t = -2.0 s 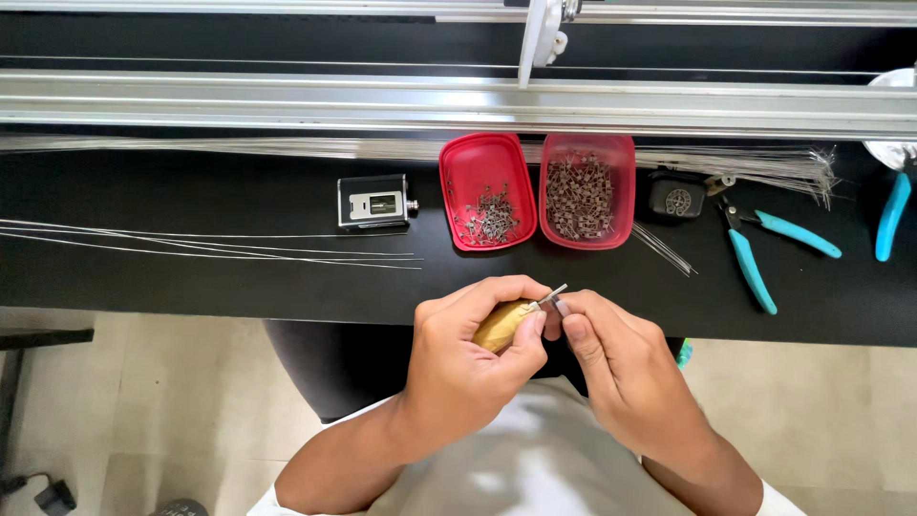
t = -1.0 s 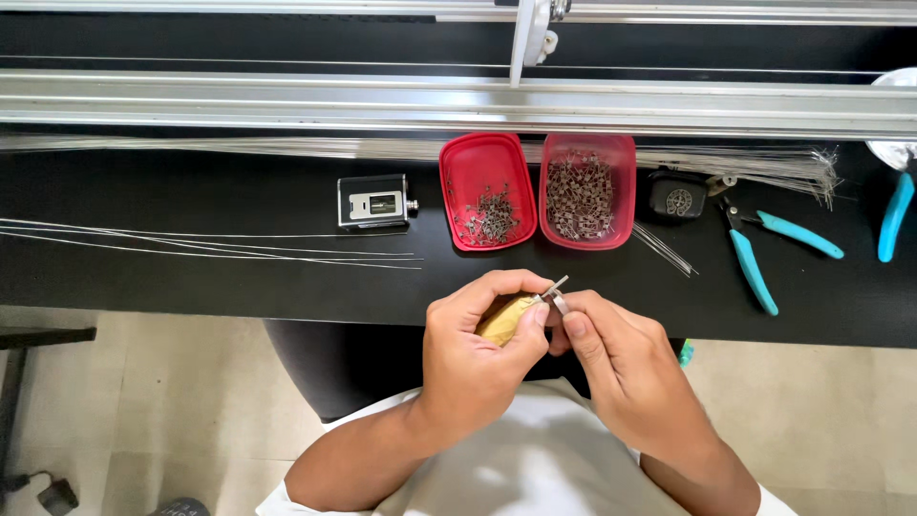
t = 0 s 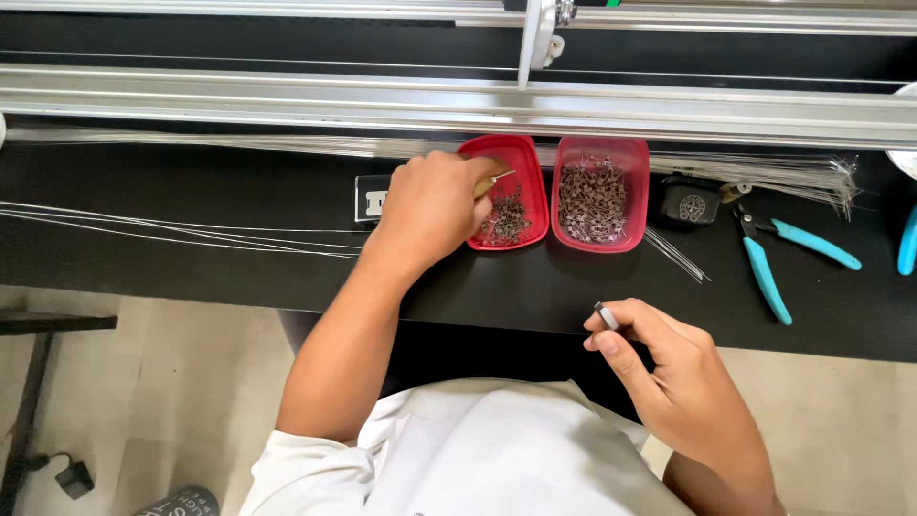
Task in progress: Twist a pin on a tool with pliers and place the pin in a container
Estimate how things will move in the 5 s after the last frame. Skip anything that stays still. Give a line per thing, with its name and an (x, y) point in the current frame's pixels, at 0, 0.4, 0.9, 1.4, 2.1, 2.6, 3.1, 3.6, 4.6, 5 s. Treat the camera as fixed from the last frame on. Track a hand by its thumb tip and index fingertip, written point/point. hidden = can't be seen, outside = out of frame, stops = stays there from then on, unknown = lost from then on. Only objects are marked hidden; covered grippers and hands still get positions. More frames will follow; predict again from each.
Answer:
yellow-handled awl tool: (486, 185) (491, 188) (523, 298) (517, 323) (519, 332) (509, 320) (533, 316) (510, 322) (512, 322) (512, 282)
dark-handled needle-nose pliers: (612, 321) (610, 317) (643, 322) (664, 310) (625, 308) (580, 316) (569, 317) (557, 318) (565, 317) (580, 320)
small metal pin: hidden hidden (572, 316) (570, 314) (566, 310) (549, 297) (558, 298) (546, 299) (553, 303) (550, 270)
left hand: (477, 197)/(500, 170) (485, 195)/(488, 184) (566, 313)/(560, 316) (553, 330)/(569, 281) (548, 331)/(565, 307) (534, 312)/(542, 292) (535, 312)/(549, 297) (531, 311)/(544, 298) (539, 319)/(550, 304) (534, 283)/(545, 266)
right hand: (608, 339)/(596, 333) (606, 329)/(590, 326) (582, 319)/(578, 297) (619, 300)/(616, 296) (574, 311)/(574, 305) (577, 334)/(565, 297) (575, 332)/(552, 307) (566, 332)/(547, 307) (575, 325)/(550, 329) (589, 336)/(568, 342)

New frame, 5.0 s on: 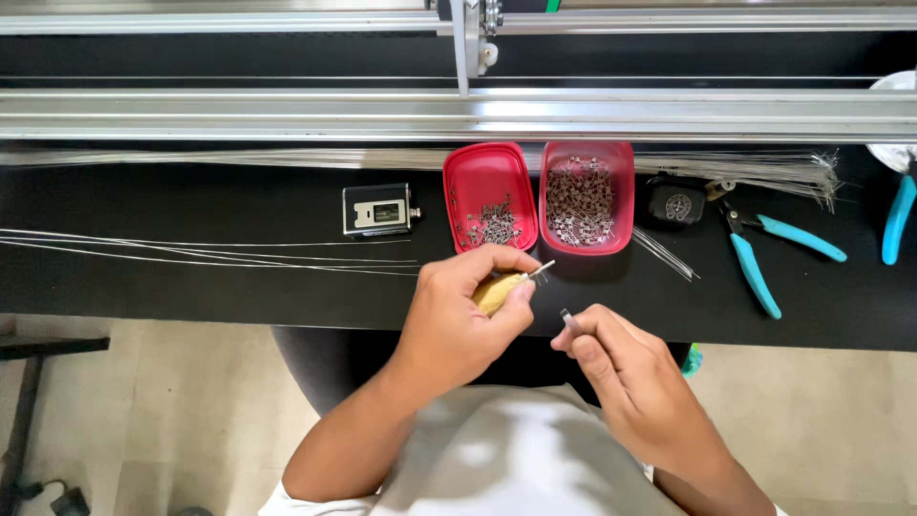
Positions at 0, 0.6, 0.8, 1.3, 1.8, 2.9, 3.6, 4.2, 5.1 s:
yellow-handled awl tool: (503, 290) (518, 184) (519, 182) (454, 198) (490, 269) (500, 329) (508, 327) (493, 335) (493, 328)
dark-handled needle-nose pliers: (573, 325) (572, 354) (571, 352) (588, 330) (585, 305) (587, 322) (551, 316) (540, 324) (545, 319)
small metal pin: hidden hidden hidden hidden (533, 282) (547, 300) (541, 302) (528, 310) (532, 304)
left hand: (525, 290)/(535, 273) (504, 205)/(502, 208) (490, 205)/(495, 211) (479, 195)/(481, 197) (526, 280)/(529, 282) (524, 319)/(536, 297) (515, 319)/(527, 303) (512, 325)/(524, 309) (519, 321)/(529, 307)
right hand: (582, 341)/(563, 347) (563, 364)/(552, 366) (559, 361)/(552, 368) (555, 332)/(568, 343) (538, 283)/(544, 283) (571, 336)/(558, 299) (557, 330)/(537, 317) (548, 335)/(532, 321) (555, 331)/(533, 336)

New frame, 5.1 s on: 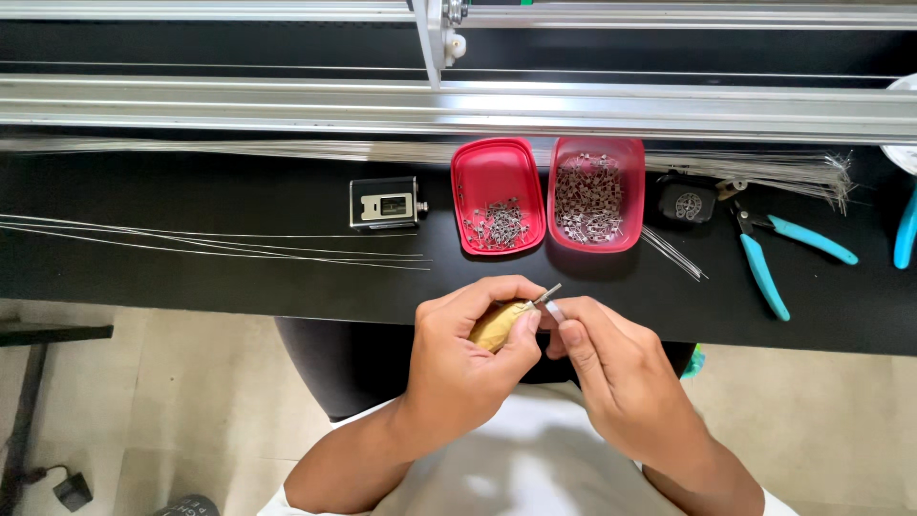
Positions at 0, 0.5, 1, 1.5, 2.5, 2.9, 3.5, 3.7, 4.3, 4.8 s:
yellow-handled awl tool: (504, 322) (537, 257) (514, 182) (519, 187) (531, 331) (534, 329) (514, 320) stops
dark-handled needle-nose pliers: (557, 315) (600, 325) (589, 337) (591, 332) (675, 322) (666, 320) (577, 314) (569, 314) (561, 311) (556, 317)
small metal pin: hidden hidden hidden hidden (600, 299) (599, 298) (563, 298) (557, 300) (544, 292) (542, 302)
left hand: (532, 316)/(542, 302) (553, 261)/(580, 239) (508, 197)/(498, 202) (500, 210)/(498, 204) (559, 328)/(586, 299) (566, 328)/(587, 297) (534, 318)/(549, 295) (535, 318)/(546, 296) (520, 309)/(533, 289) (523, 315)/(537, 300)
right hand: (567, 328)/(544, 333) (610, 325)/(583, 338) (595, 343)/(574, 357) (587, 348)/(572, 350) (607, 307)/(613, 301) (606, 306)/(613, 298) (585, 327)/(567, 300) (577, 327)/(562, 304) (570, 326)/(546, 300) (563, 328)/(548, 315)

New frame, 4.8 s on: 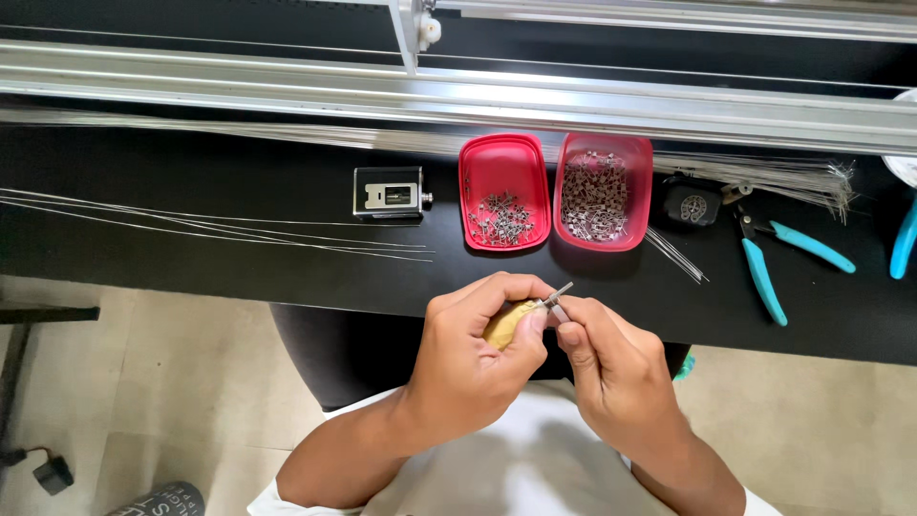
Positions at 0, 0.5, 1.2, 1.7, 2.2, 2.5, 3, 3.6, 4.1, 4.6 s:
yellow-handled awl tool: (517, 320) (524, 325) (505, 300) (517, 194) (471, 184) (486, 201) (482, 197) (503, 261) (524, 331) (527, 324)
dark-handled needle-nose pliers: (563, 318) (564, 317) (595, 302) (635, 326) (634, 322) (625, 321) (630, 316) (662, 298) (664, 302) (629, 304)
small metal pin: (552, 302) (556, 309) (541, 286) hidden hidden hidden hidden hidden hidden hidden
small metal pin: hidden hidden hidden hidden hidden hidden hidden (568, 271) (595, 297) (571, 304)
left hand: (534, 316)/(548, 301) (542, 324)/(552, 302) (531, 299)/(539, 282) (522, 207)/(533, 161) (485, 186)/(480, 191) (486, 214)/(473, 218) (484, 210)/(481, 194) (553, 271)/(552, 270) (556, 326)/(581, 287) (551, 321)/(566, 297)
right hand: (571, 330)/(554, 316) (573, 328)/(562, 346) (605, 312)/(575, 312) (607, 332)/(604, 327) (606, 327)/(604, 322) (596, 328)/(594, 323) (598, 322)/(599, 319) (604, 292)/(600, 275) (619, 303)/(609, 295) (587, 332)/(614, 266)

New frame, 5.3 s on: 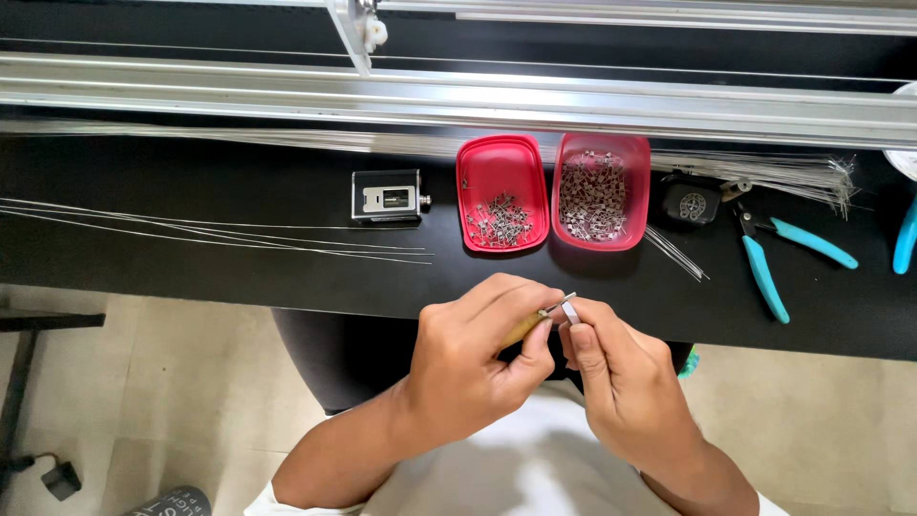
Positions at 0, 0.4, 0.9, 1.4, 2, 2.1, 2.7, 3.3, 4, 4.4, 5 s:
yellow-handled awl tool: (526, 325) (518, 328) (517, 320) (515, 324) (521, 281) (539, 238) (489, 181) (463, 212) (489, 286) (509, 315) (515, 326)
dark-handled needle-nose pliers: (573, 317) (567, 322) (561, 312) (566, 315) (615, 310) (605, 317) (607, 318) (590, 258) (602, 254) (609, 285) (565, 311)
small metal pin: (563, 301) (554, 303) (551, 300) (555, 302) (552, 271) hidden hidden hidden hidden hidden hidden
small metal pin: hidden hidden hidden hidden hidden hidden hidden (514, 203) (546, 248) (554, 294) (557, 297)
left hand: (535, 316)/(555, 300) (532, 323)/(545, 301) (540, 316)/(552, 303) (537, 321)/(549, 303) (543, 280)/(552, 263) (552, 240)/(572, 189) (497, 189)/(484, 198) (504, 204)/(506, 209) (519, 278)/(537, 252) (536, 305)/(552, 289) (533, 319)/(546, 293)
right hand: (582, 331)/(557, 318) (576, 337)/(552, 314) (570, 324)/(553, 324) (575, 326)/(550, 331) (624, 312)/(591, 316) (618, 319)/(582, 319) (617, 325)/(585, 322) (547, 252)/(548, 241) (557, 246)/(552, 242) (559, 296)/(563, 271) (574, 323)/(551, 307)

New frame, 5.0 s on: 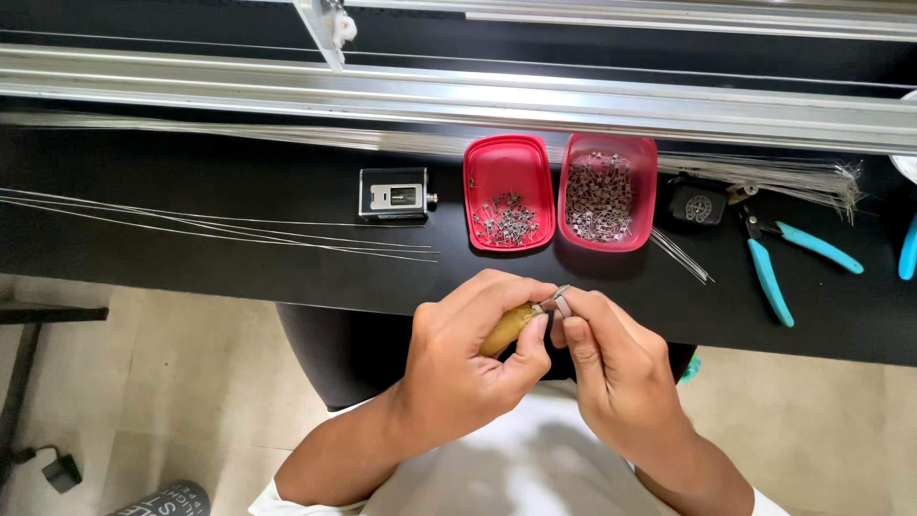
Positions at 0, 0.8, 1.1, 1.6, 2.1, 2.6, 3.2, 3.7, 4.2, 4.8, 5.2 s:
yellow-handled awl tool: (513, 325) (517, 325) (514, 323) (519, 326) (521, 311) (469, 197) (482, 195) (499, 245) (542, 325) (524, 316) (520, 325)
dark-handled needle-nose pliers: (565, 311) (561, 317) (560, 316) (565, 316) (582, 299) (612, 316) (597, 315) (621, 296) (662, 302) (617, 313) (577, 311)
small metal pin: hidden hidden hidden hidden hidden hidden hidden (547, 259) (603, 288) (572, 296) (569, 298)
left hand: (532, 318)/(545, 293) (536, 319)/(543, 299) (534, 318)/(547, 303) (541, 323)/(549, 304) (545, 312)/(557, 295) (478, 213)/(487, 174) (479, 213)/(471, 199) (533, 255)/(538, 245) (570, 319)/(594, 279) (549, 312)/(566, 292) (548, 318)/(562, 301)
right hand: (574, 324)/(551, 307) (570, 329)/(550, 320) (569, 328)/(552, 318) (573, 328)/(552, 326) (600, 312)/(574, 322) (628, 315)/(592, 327) (603, 320)/(578, 329) (567, 283)/(575, 266) (611, 299)/(616, 286) (587, 342)/(590, 277) (587, 329)/(568, 308)

